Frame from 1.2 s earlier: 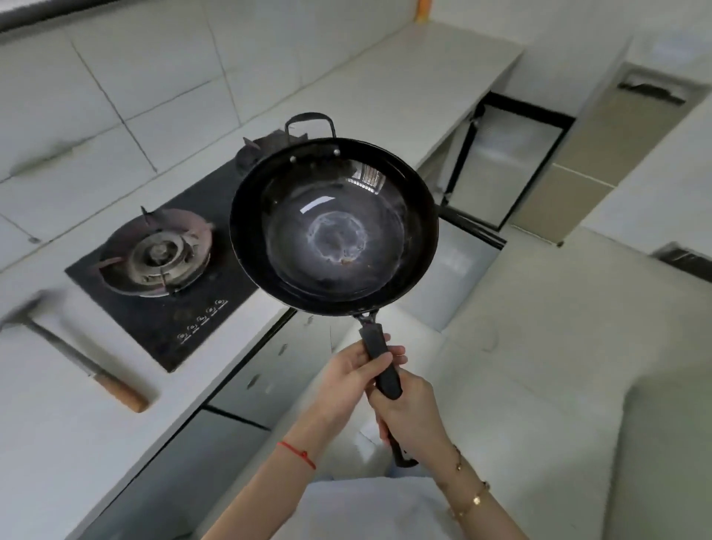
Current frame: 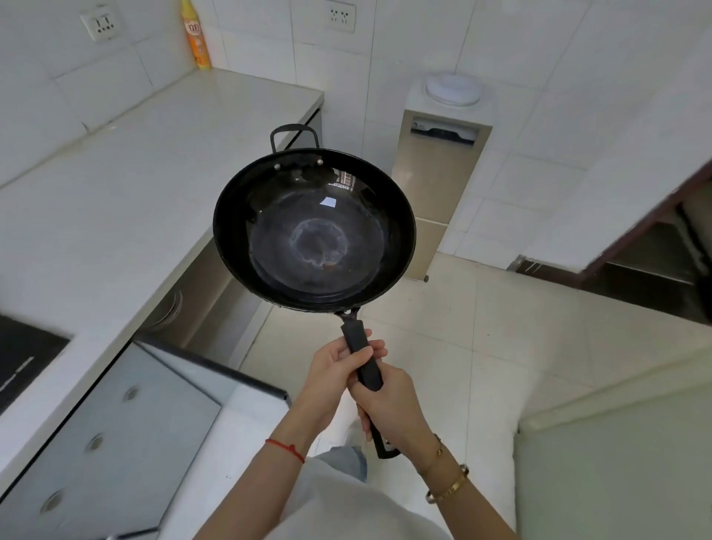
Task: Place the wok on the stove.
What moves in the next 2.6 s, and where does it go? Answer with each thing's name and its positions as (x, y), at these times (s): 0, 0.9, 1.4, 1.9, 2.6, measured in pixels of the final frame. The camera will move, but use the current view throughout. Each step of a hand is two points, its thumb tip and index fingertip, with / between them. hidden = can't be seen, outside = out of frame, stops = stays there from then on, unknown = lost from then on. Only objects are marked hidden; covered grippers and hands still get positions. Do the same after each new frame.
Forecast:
black wok with long handle: (315, 232) (307, 111) (187, 120) (10, 136) outside
left hand: (368, 352)/(372, 334) (371, 176)/(368, 171) (268, 170)/(263, 168) (118, 187)/(117, 185) (90, 213)/(90, 213)
right hand: (352, 376)/(357, 394) (371, 192)/(379, 197) (273, 187)/(283, 192) (124, 200)/(131, 203) (93, 228)/(95, 231)

